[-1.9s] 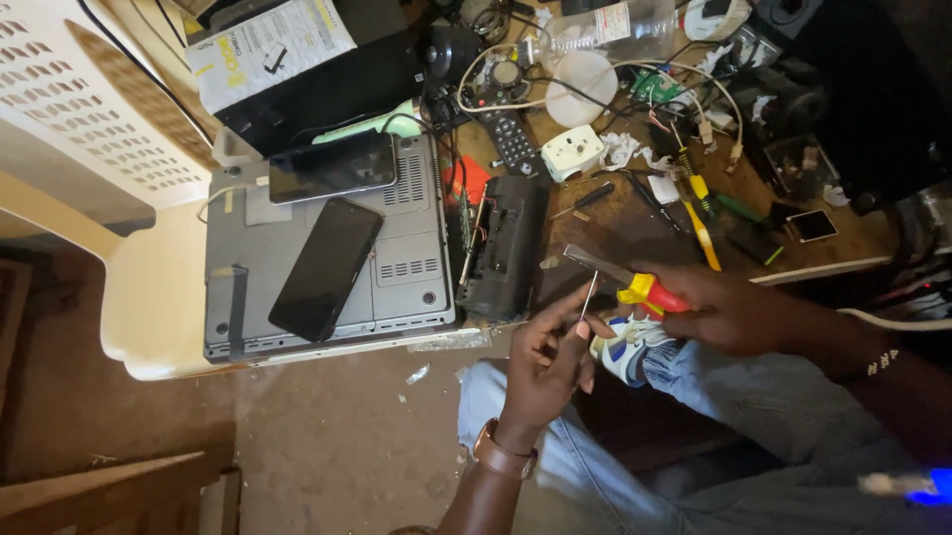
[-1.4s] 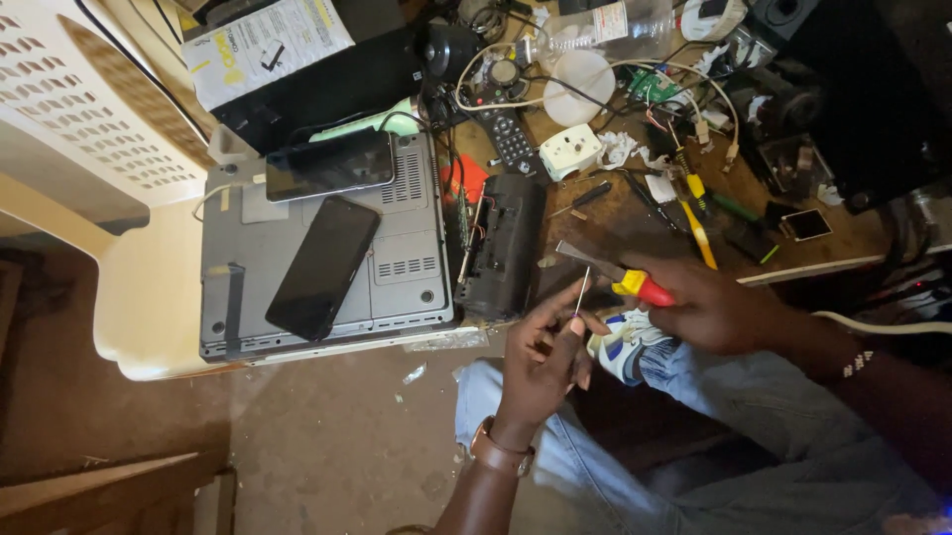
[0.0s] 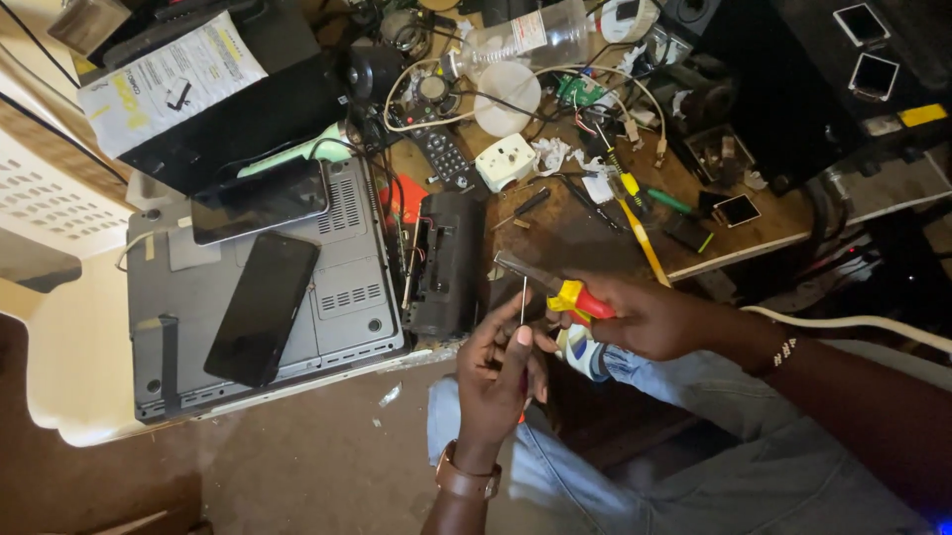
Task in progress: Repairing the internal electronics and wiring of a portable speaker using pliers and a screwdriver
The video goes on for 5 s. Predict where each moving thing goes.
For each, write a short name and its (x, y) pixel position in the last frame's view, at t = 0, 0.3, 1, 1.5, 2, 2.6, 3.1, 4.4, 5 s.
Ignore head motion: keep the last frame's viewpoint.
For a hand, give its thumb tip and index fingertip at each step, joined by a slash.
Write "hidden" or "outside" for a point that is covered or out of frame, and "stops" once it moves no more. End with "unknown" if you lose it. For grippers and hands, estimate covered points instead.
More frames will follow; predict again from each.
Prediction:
red and yellow pliers: (571, 296) (572, 298) (571, 299) (568, 299) (566, 296) (576, 301) (576, 312) (572, 307) (562, 319)
left hand: (526, 331)/(529, 293) (525, 332)/(528, 294) (523, 330)/(528, 295) (523, 329)/(527, 293) (524, 328)/(528, 296) (517, 327)/(524, 314) (522, 328)/(528, 312) (512, 327)/(538, 316) (509, 323)/(515, 328)
right hand: (580, 328)/(544, 282) (576, 329)/(539, 298) (574, 334)/(541, 307) (574, 330)/(541, 299) (576, 328)/(547, 287) (590, 333)/(560, 276) (596, 343)/(550, 305) (586, 341)/(546, 296) (572, 356)/(529, 323)

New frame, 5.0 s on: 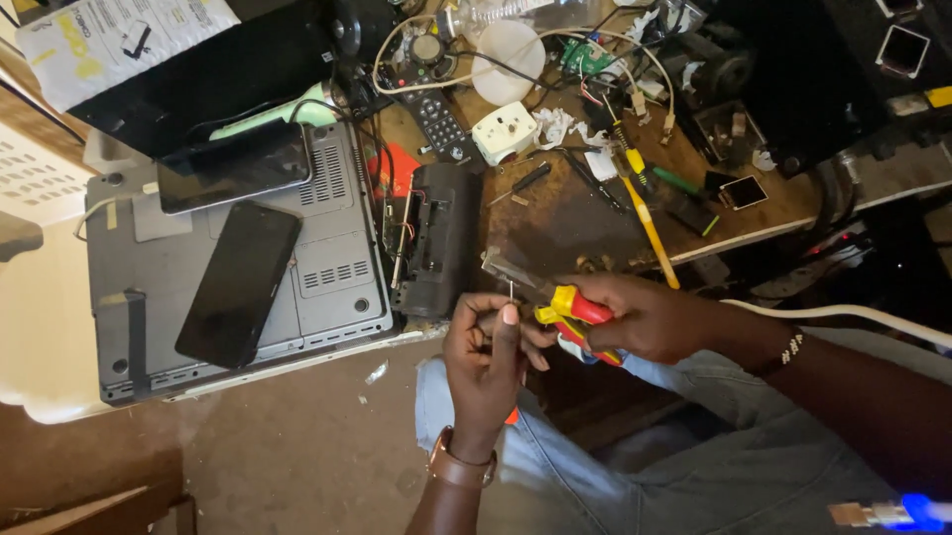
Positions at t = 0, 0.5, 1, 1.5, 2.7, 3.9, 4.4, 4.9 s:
purple screwdriver with orange cap: (512, 354) (518, 371) (521, 371) (522, 371) (518, 375) stops
right hand: (574, 346)/(529, 309) (569, 349)/(520, 321) (554, 351)/(515, 333) (559, 348)/(521, 327) (562, 345)/(518, 307) (573, 337)/(522, 305) (578, 337)/(522, 307) (577, 343)/(520, 302)

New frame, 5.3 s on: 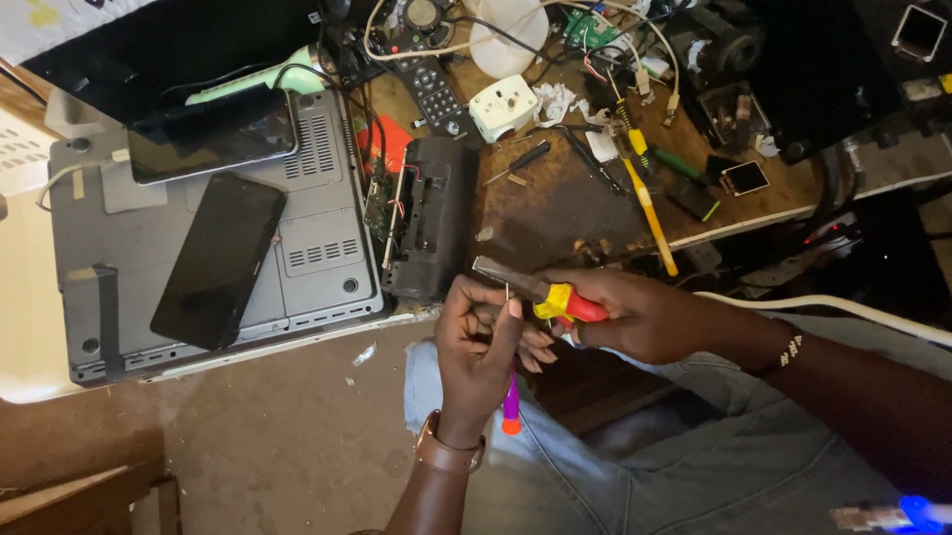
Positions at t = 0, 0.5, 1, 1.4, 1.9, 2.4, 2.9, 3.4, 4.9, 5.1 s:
red and yellow pliers: (559, 302) (557, 301) (556, 296) (564, 294) (563, 292) (560, 268) (574, 285) stops
left hand: (508, 303)/(506, 303) (509, 301)/(509, 302) (506, 297)/(508, 297) (511, 296)/(514, 300) (511, 298)/(516, 299) (514, 300)/(518, 300) (519, 298)/(522, 296) (522, 299)/(523, 298) (521, 297)/(526, 294) (521, 296)/(527, 289)
right hand: (571, 333)/(513, 285) (572, 330)/(514, 278) (582, 324)/(529, 274) (582, 325)/(527, 298) (583, 315)/(517, 266) (566, 294)/(538, 256) (611, 311)/(549, 274) (603, 317)/(536, 288) (597, 316)/(541, 296) (602, 305)/(548, 278)

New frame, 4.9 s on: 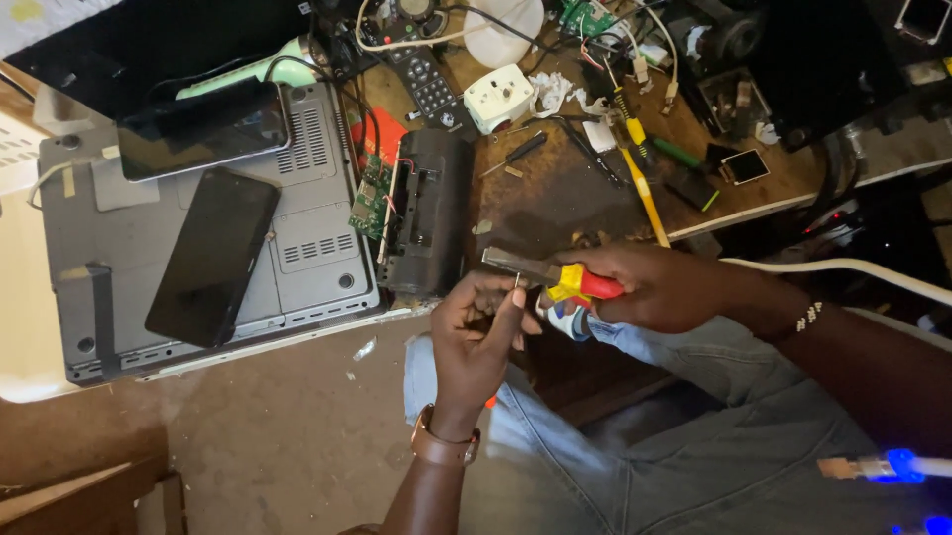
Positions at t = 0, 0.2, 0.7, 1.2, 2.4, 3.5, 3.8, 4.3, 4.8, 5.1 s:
purple screwdriver with orange cap: (503, 342) (503, 343) (503, 345) (502, 345) (504, 348) (502, 346) (500, 343) (512, 325) (506, 326) (505, 313)
right hand: (594, 310)/(537, 290) (599, 299)/(544, 272) (586, 300)/(540, 271) (592, 294)/(548, 268) (574, 313)/(528, 284) (593, 322)/(564, 314) (585, 321)/(547, 298) (580, 313)/(535, 254) (589, 320)/(532, 284) (595, 325)/(529, 283)

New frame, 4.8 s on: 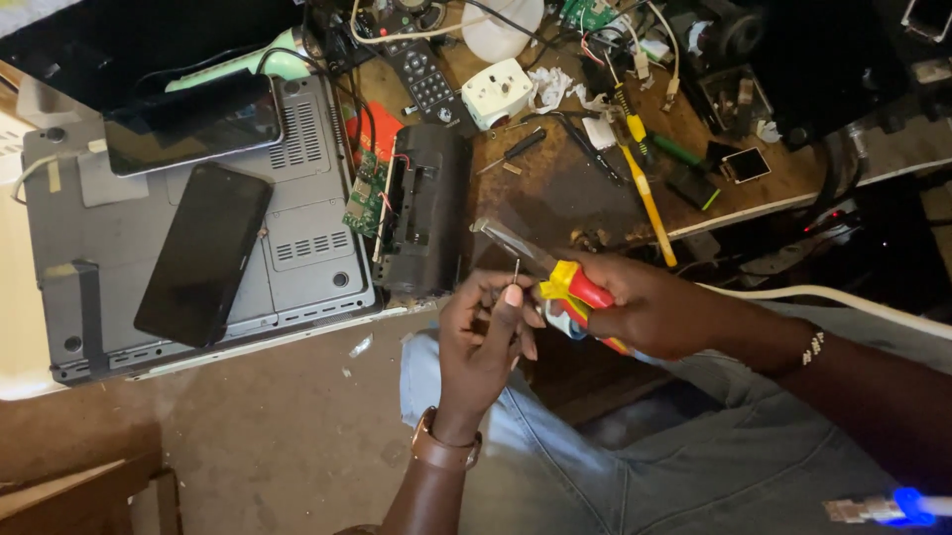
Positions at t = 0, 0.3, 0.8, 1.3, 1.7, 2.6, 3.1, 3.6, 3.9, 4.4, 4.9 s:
red and yellow pliers: (565, 284) (562, 292) (567, 296) (558, 283) (559, 279) (567, 284) (565, 282) (563, 274) (562, 264) (597, 225) (590, 177)
left hand: (507, 288)/(525, 282) (504, 284)/(521, 281) (501, 298)/(514, 292) (501, 286)/(513, 281) (501, 288)/(518, 291) (504, 290)/(523, 280) (505, 289)/(520, 278) (507, 292)/(520, 278) (507, 292)/(521, 280) (501, 285)/(524, 270) (510, 291)/(518, 247)
right hand: (591, 320)/(532, 283) (597, 326)/(530, 282) (592, 332)/(520, 278) (581, 313)/(518, 251) (586, 311)/(516, 244) (582, 305)/(559, 295) (582, 306)/(548, 293) (573, 304)/(531, 286) (568, 286)/(539, 269) (601, 268)/(578, 214) (592, 210)/(576, 153)

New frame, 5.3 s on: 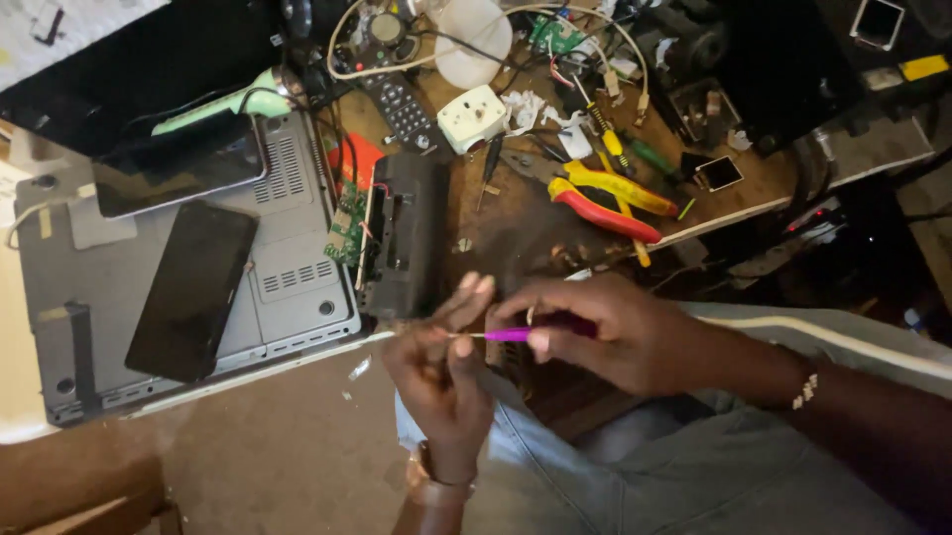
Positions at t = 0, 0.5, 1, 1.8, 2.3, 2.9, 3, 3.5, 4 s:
purple screwdriver with orange cap: (513, 334) (565, 260) (550, 309) (543, 314) (518, 314) (502, 314) stops
opened black portable speaker: (405, 235) (405, 235) (458, 228) (483, 242) stops
left hand: (471, 336)/(453, 334) (461, 283)/(357, 272) (488, 296)/(403, 251) (483, 305)/(427, 246) stops
right hand: (534, 331)/(495, 312) (578, 286)/(564, 251) (559, 326)/(543, 310) (549, 324)/(540, 318) (528, 316)/(524, 311) (519, 344)/(492, 315) (516, 355)/(486, 317) (523, 346)/(489, 327) (511, 366)/(497, 324)

